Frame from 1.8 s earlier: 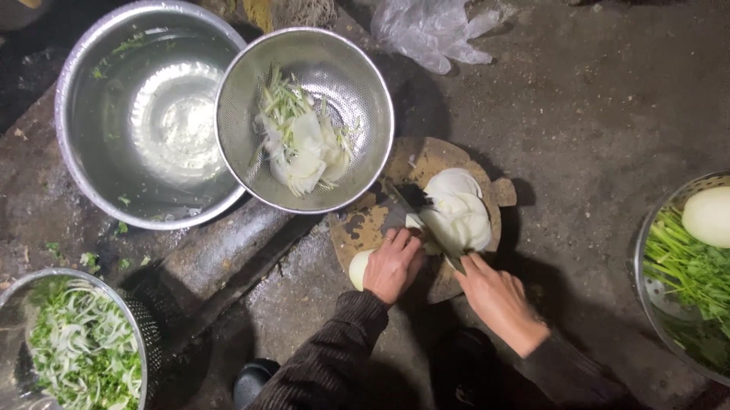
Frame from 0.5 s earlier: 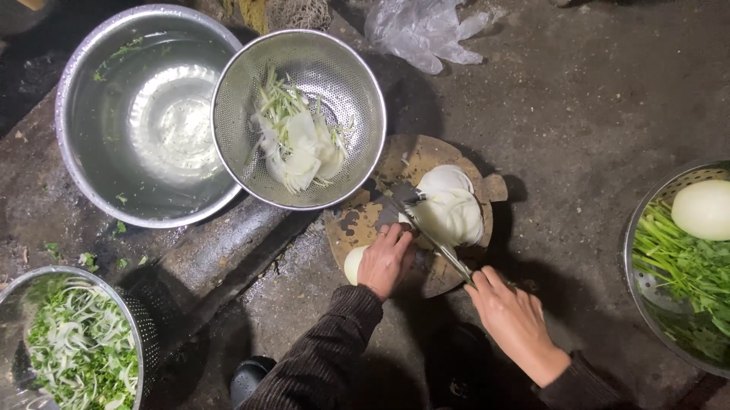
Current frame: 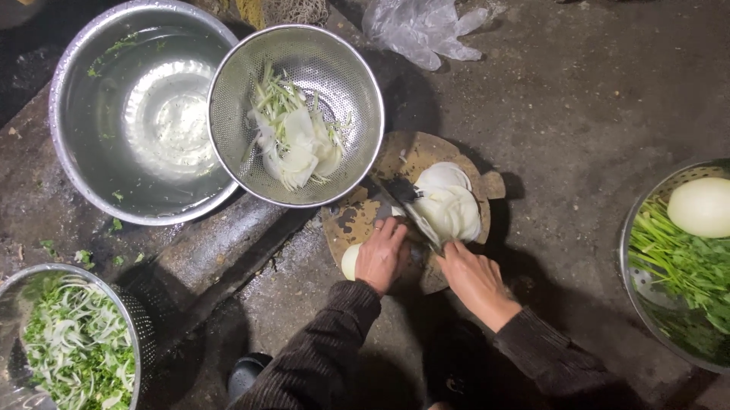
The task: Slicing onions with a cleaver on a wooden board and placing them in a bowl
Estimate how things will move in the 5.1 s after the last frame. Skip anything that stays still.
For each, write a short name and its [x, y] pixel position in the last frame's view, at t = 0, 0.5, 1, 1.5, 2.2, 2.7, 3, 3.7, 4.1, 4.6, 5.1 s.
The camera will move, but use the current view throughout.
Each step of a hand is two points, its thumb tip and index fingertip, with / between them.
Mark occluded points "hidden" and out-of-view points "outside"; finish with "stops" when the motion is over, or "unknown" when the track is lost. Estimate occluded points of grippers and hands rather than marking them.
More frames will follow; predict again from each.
cleaver with wooden handle: [420, 224] [433, 229] [425, 232] [422, 229] [429, 238] [428, 239] [423, 231] [417, 230] [430, 242] [424, 232] [389, 181]
left hand: [406, 244]/[402, 240] [409, 245]/[403, 241] [408, 241]/[403, 235] [400, 243]/[403, 234] [403, 237]/[403, 241] [402, 238]/[401, 241] [402, 238]/[401, 241] [401, 238]/[400, 241] [401, 238]/[399, 242] [402, 237]/[400, 240] [355, 222]/[340, 211]
right hand: [435, 259]/[448, 259] [445, 267]/[460, 249] [438, 268]/[451, 257] [438, 267]/[450, 254] [446, 268]/[458, 264] [448, 275]/[455, 264] [440, 266]/[447, 256] [435, 267]/[443, 261] [450, 277]/[459, 269] [433, 267]/[446, 258] [449, 226]/[446, 212]

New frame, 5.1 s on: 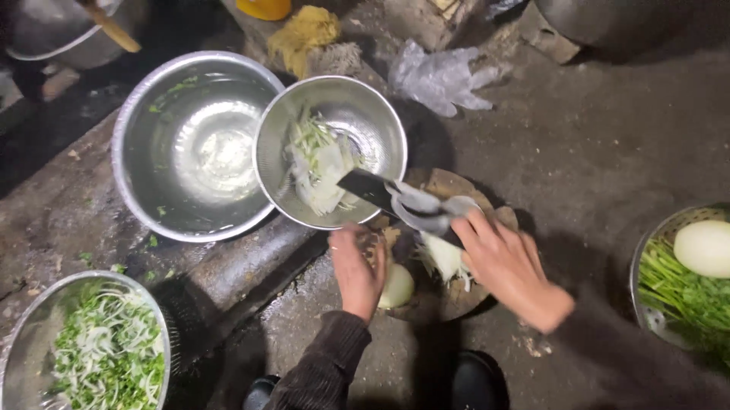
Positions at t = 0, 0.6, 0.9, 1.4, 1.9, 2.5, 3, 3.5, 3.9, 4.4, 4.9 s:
cleaver with wooden handle: [413, 207] [390, 187] [501, 220] [528, 253] [505, 273] [491, 276] [422, 197] [451, 218] [512, 289] [468, 280] [479, 254]
peeled onion half: [394, 286] [394, 286] [394, 286] [394, 286] [394, 286] [394, 286] [394, 286] [394, 286] [394, 286] [407, 277] [442, 253]
large pile of onion slices: [448, 248] [448, 248] [448, 248] [456, 241] [453, 236] [436, 226] [346, 167] [349, 182] [338, 174] stops
left hand: [381, 243]/[369, 232] [372, 215]/[364, 156] [352, 208]/[333, 158] [462, 297]/[424, 239] [472, 265]/[424, 214] [466, 252]/[399, 204] [355, 201]/[343, 155] [327, 182]/[351, 140] [379, 221]/[394, 201] [398, 304]/[404, 258] [434, 279]/[435, 231]
right hand: [466, 249]/[465, 236] [420, 191]/[421, 200] [520, 241]/[526, 226] [555, 287]/[555, 289] [523, 300]/[526, 307] [518, 302]/[513, 303] [434, 201]/[440, 200] [479, 238]/[479, 236] [530, 329]/[541, 337] [485, 319]/[496, 315] [498, 296]/[504, 287]

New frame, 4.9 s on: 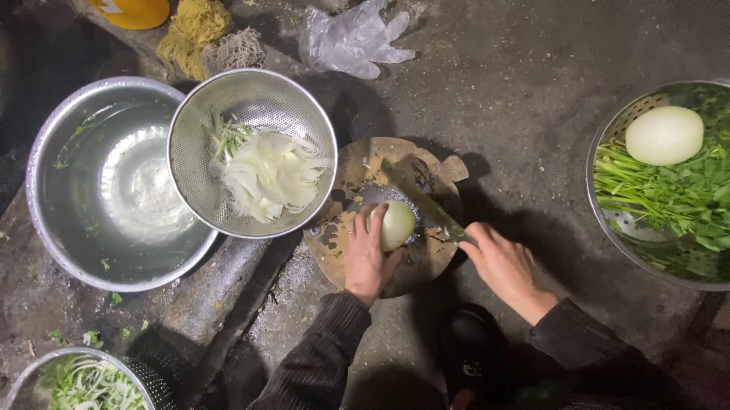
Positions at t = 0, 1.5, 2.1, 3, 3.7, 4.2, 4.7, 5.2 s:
cleaver with wooden handle: [436, 212] [433, 223] [417, 207] [427, 222] [413, 211] [413, 207] [409, 209] [422, 231]
left hand: [398, 250]/[384, 203] [380, 233]/[400, 212] [384, 224]/[401, 221] [375, 240]/[397, 212] [380, 229]/[396, 222] [387, 238]/[394, 223] [387, 243]/[393, 224] [389, 254]/[389, 232]
right hand: [464, 248]/[468, 237] [473, 269]/[475, 271] [454, 251]/[452, 250] [458, 260]/[463, 264] [442, 244]/[443, 239] [443, 248]/[442, 244] [446, 248]/[439, 241] [469, 273]/[455, 262]

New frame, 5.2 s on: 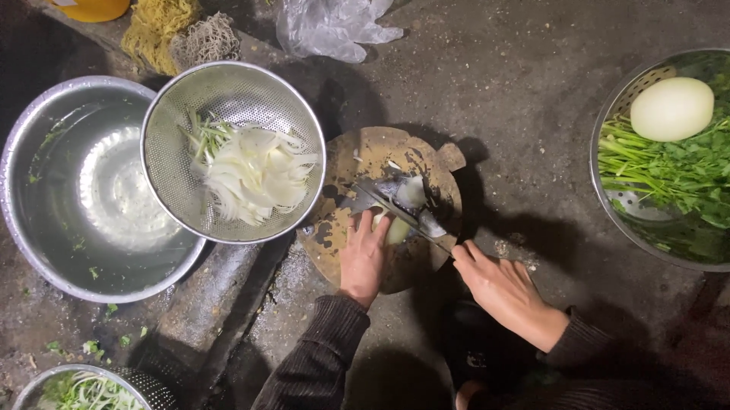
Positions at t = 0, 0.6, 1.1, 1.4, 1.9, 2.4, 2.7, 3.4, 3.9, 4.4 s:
cleaver with wooden handle: [420, 228] [416, 229] [409, 220] [400, 214] [404, 219] [408, 196] [404, 204] [449, 240] [471, 199] [451, 219]
peeled onion half: [395, 228] [391, 229] [391, 228] [391, 228] [390, 229] [384, 241] [389, 253] [366, 249] stops
small bunch of thin onion slices: [412, 194] [412, 194] [412, 194] [412, 194] [412, 194] [412, 194] [412, 194] [412, 194] [411, 193] [405, 180]
left hand: [387, 250]/[385, 227] [384, 246]/[380, 220] [385, 249]/[384, 223] [387, 249]/[383, 227] [387, 248]/[383, 228] [383, 259]/[377, 231] [411, 249]/[395, 209] [400, 198]/[394, 186] [408, 229]/[375, 168] [408, 240]/[390, 180]
right hand: [470, 270]/[455, 258] [456, 273]/[459, 270] [445, 256]/[440, 246] [441, 255]/[433, 245] [446, 261]/[444, 251] [441, 234]/[445, 217] [453, 235]/[448, 225] [500, 270]/[497, 255] [500, 232]/[499, 226] [468, 253]/[466, 248]

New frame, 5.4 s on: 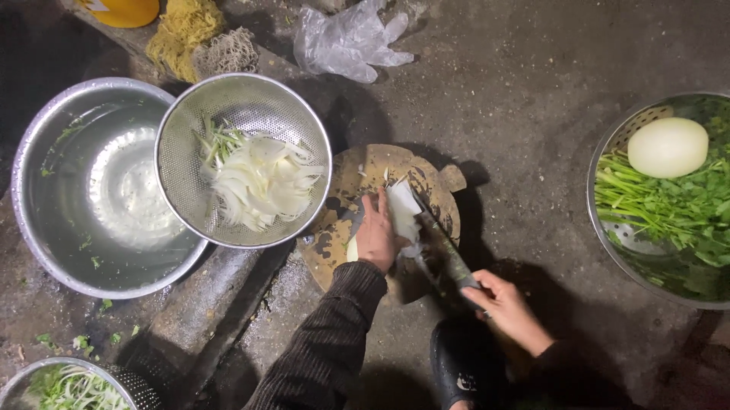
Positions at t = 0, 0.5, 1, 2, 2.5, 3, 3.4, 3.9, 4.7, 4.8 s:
cleaver with wooden handle: [445, 251] [437, 251] [320, 185] [457, 216] [457, 218] [446, 229] [444, 212] [425, 226] [411, 214] [418, 219]
peeled onion half: [355, 249] [355, 249] [355, 249] [355, 249] [355, 249] [355, 249] [373, 255] [396, 225] stops
small bunch of thin onion slices: [404, 211] [388, 190] [274, 160] [249, 163] hidden hidden hidden hidden hidden hidden
left hand: [411, 246]/[375, 186] [395, 230]/[353, 176] [298, 222]/[298, 159] [385, 231]/[380, 218] [383, 207]/[379, 204] [282, 195]/[270, 186] [386, 267]/[365, 245] [398, 246]/[398, 223] stops
right hand: [465, 293]/[464, 290] [466, 282]/[464, 281] [345, 198]/[350, 194] [470, 249]/[494, 230] [470, 253]/[492, 234] [456, 264]/[479, 238] [462, 253]/[479, 231] [466, 262]/[464, 254] [461, 250]/[443, 241] [467, 256]/[448, 246]

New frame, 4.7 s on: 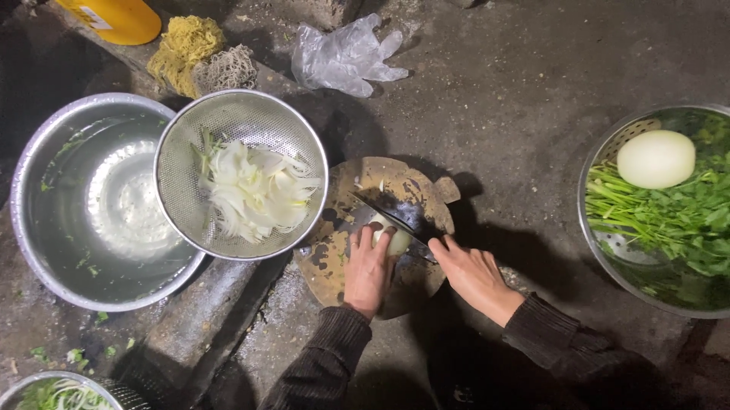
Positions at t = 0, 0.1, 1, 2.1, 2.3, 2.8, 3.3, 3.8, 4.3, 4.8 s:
cleaver with wooden handle: [404, 227] [410, 231] [413, 239] [410, 243] [398, 232] [415, 228] [418, 259] [402, 226] [394, 237] [408, 251]
peeled onion half: [391, 235] [392, 235] [390, 239] [389, 240] [388, 240] [389, 239] [384, 248] [387, 242] [384, 246] [383, 247]
left hand: [393, 258]/[391, 235] [393, 258]/[391, 235] [394, 252]/[385, 238] [390, 258]/[384, 245] [390, 259]/[385, 243] [389, 261]/[386, 244] [386, 260]/[378, 252] [386, 265]/[383, 244] [385, 267]/[383, 247] [388, 260]/[376, 251]
right hand: [453, 262]/[436, 253] [459, 268]/[440, 258] [474, 281]/[458, 269] [465, 285]/[452, 274] [448, 269]/[435, 259] [450, 259]/[449, 244] [461, 304]/[466, 299] [429, 265]/[434, 253] [440, 278]/[426, 262] [459, 295]/[447, 277]

